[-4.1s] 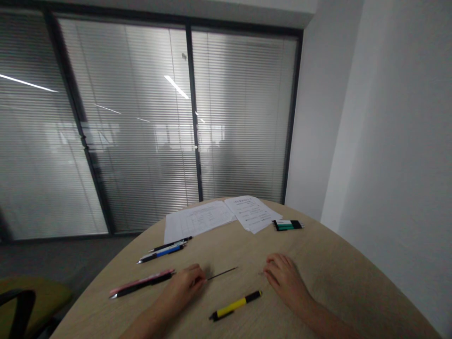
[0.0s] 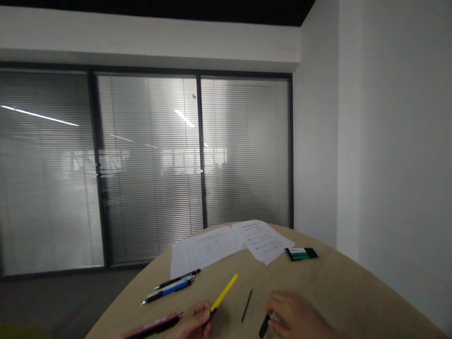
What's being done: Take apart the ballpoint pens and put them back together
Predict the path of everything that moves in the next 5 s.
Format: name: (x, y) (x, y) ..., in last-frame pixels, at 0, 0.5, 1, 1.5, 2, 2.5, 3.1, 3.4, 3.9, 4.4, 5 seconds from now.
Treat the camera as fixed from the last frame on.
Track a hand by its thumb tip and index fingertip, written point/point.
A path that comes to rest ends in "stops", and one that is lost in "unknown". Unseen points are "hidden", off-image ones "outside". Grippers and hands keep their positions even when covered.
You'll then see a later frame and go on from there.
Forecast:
yellow pen barrel: (222, 297) (221, 298) (222, 299) (224, 301) (237, 325) (239, 334) outside outside (237, 320) (244, 331) (244, 334)
black pen grip section: (264, 326) (239, 311) (235, 312) stops
small white pen plunger: hidden hidden hidden hidden hidden hidden outside outside (271, 328) (268, 310) (258, 313)
left hand: (210, 313)/(208, 316) (212, 314)/(208, 318) (214, 315)/(210, 320) (215, 317)/(211, 323) (227, 334)/(222, 338) (229, 322)/(226, 322) (237, 334)/(239, 331) (235, 326)/(235, 324) (224, 299)/(221, 305) (229, 308)/(226, 314) (230, 311)/(226, 317)
right hand: (275, 321)/(268, 318) (244, 309)/(243, 305) (238, 308)/(237, 307) (242, 308)/(235, 299) (259, 318)/(253, 320) outside outside outside (274, 329)/(271, 331) (272, 312)/(269, 314) (264, 318)/(257, 314)

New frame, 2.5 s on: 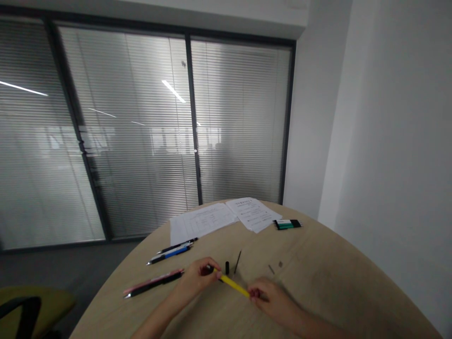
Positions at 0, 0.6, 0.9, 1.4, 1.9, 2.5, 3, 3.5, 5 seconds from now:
yellow pen barrel: (231, 282) (234, 288) (234, 286) (229, 273) (234, 280) (235, 282) (236, 287) (241, 296) (237, 292)
small white pen plunger: hidden (254, 304) (255, 293) (257, 278) (255, 266) (247, 269) hidden hidden (257, 268)
left hand: (223, 274)/(220, 275) (229, 282)/(231, 280) (228, 276)/(227, 275) (218, 258)/(216, 263) (222, 265)/(220, 270) (223, 267)/(220, 272) (225, 270)/(222, 274) (231, 277)/(228, 281) (227, 276)/(223, 280)
right hand: (254, 300)/(246, 298) (258, 302)/(245, 306) (254, 307)/(249, 306) (259, 278)/(256, 280) (258, 268)/(255, 269) (251, 272)/(246, 270) (256, 264)/(247, 265) (260, 268)/(252, 269) (261, 299)/(255, 301)

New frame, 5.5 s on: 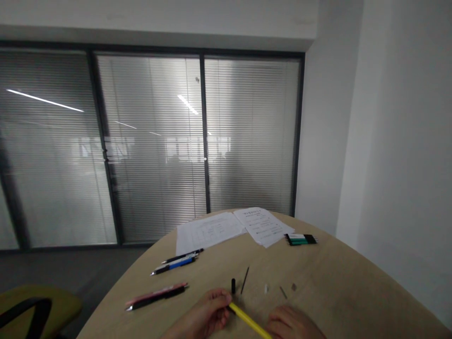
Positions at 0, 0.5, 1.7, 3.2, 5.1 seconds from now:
yellow pen barrel: (246, 318) (246, 316) (243, 314) (231, 286) hidden
thin dark pen refill: (245, 281) (245, 281) (245, 280) (272, 282) hidden
left hand: (234, 297)/(229, 300) (234, 295)/(230, 302) (234, 295)/(229, 300) (223, 280)/(221, 282) unknown
right hand: (269, 337)/(266, 333) (269, 329)/(264, 327) (248, 271)/(249, 274) (291, 279)/(288, 287) (279, 305)/(267, 292)

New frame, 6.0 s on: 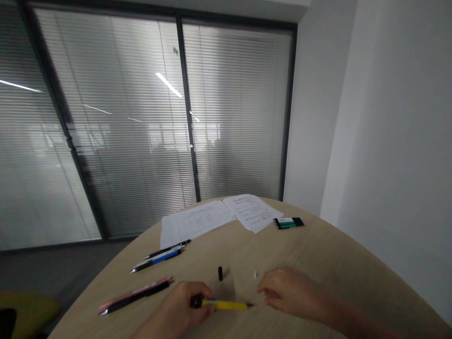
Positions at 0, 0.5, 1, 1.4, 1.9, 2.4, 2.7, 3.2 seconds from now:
yellow pen barrel: (225, 304) (224, 293) (214, 264) (215, 265) (222, 273) (223, 275) (224, 276) (227, 280)
thin dark pen refill: (251, 305) (253, 294) (273, 243) (273, 252) (276, 255) stops
small white pen plunger: (255, 275) (255, 275) (255, 275) (255, 275) (255, 275) (257, 275) (258, 268) (266, 269)
left hand: (209, 309)/(213, 307) (211, 291)/(211, 295) (202, 262)/(200, 272) (204, 262)/(200, 274) (210, 269)/(205, 284) (210, 270)/(206, 284) (211, 270)/(206, 284) (214, 275)/(208, 293)
right hand: (269, 299)/(257, 295) (258, 296)/(254, 298) (281, 252)/(276, 248) (283, 255)/(281, 257) (264, 286)/(248, 267) (261, 278)/(256, 283) (263, 268)/(255, 269) (267, 270)/(257, 271)

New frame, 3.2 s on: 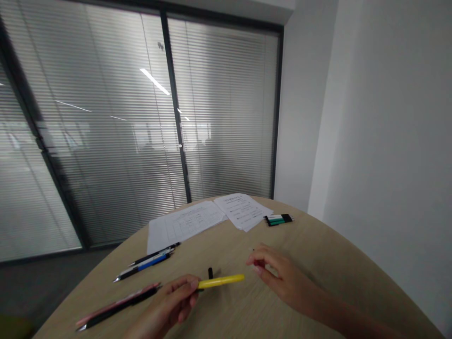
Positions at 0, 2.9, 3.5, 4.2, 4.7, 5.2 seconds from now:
yellow pen barrel: (217, 282) hidden (225, 295) (214, 280) (217, 283) (227, 295)
thin dark pen refill: (266, 253) (266, 253) (265, 254) (255, 266) (254, 268) (255, 287)
right hand: (256, 269)/(246, 270) (249, 274)/(236, 266) (271, 251)/(269, 255) (262, 263)/(261, 267) (260, 264)/(260, 269) (254, 290)/(245, 286)

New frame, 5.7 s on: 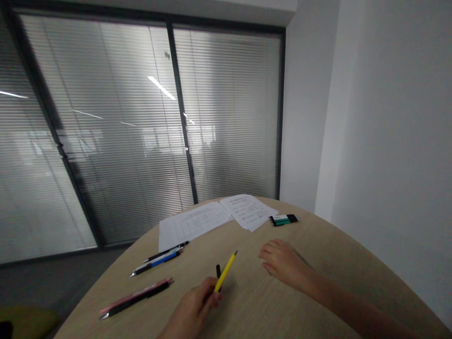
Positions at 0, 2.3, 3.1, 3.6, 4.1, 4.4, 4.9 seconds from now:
yellow pen barrel: (223, 276) (236, 297) (240, 302) (242, 304) (213, 286) (205, 273) (220, 286)
black pen grip section: (218, 270) (218, 270) (218, 270) (218, 270) (218, 270) (218, 275) (238, 250)
small metal pen spring: hidden (258, 271) (257, 282) (258, 285) (208, 259) (207, 245) (239, 266)
left hand: (218, 293)/(222, 297) (228, 313)/(233, 316) unknown
right hand: (265, 263)/(261, 263) (265, 267)/(261, 270) (257, 286)/(253, 289) (257, 288)/(250, 292) (234, 276)/(220, 255) (225, 277)/(210, 275) (243, 253)/(236, 243)

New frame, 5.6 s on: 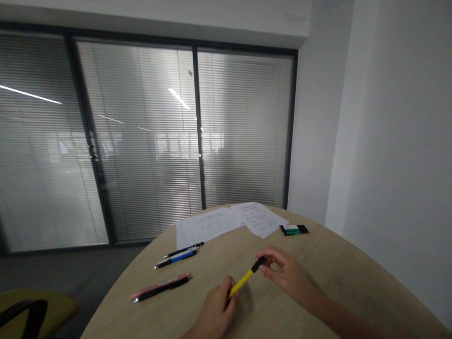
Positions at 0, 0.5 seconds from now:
right hand: (262, 267)/(254, 259) (262, 276)/(256, 270)

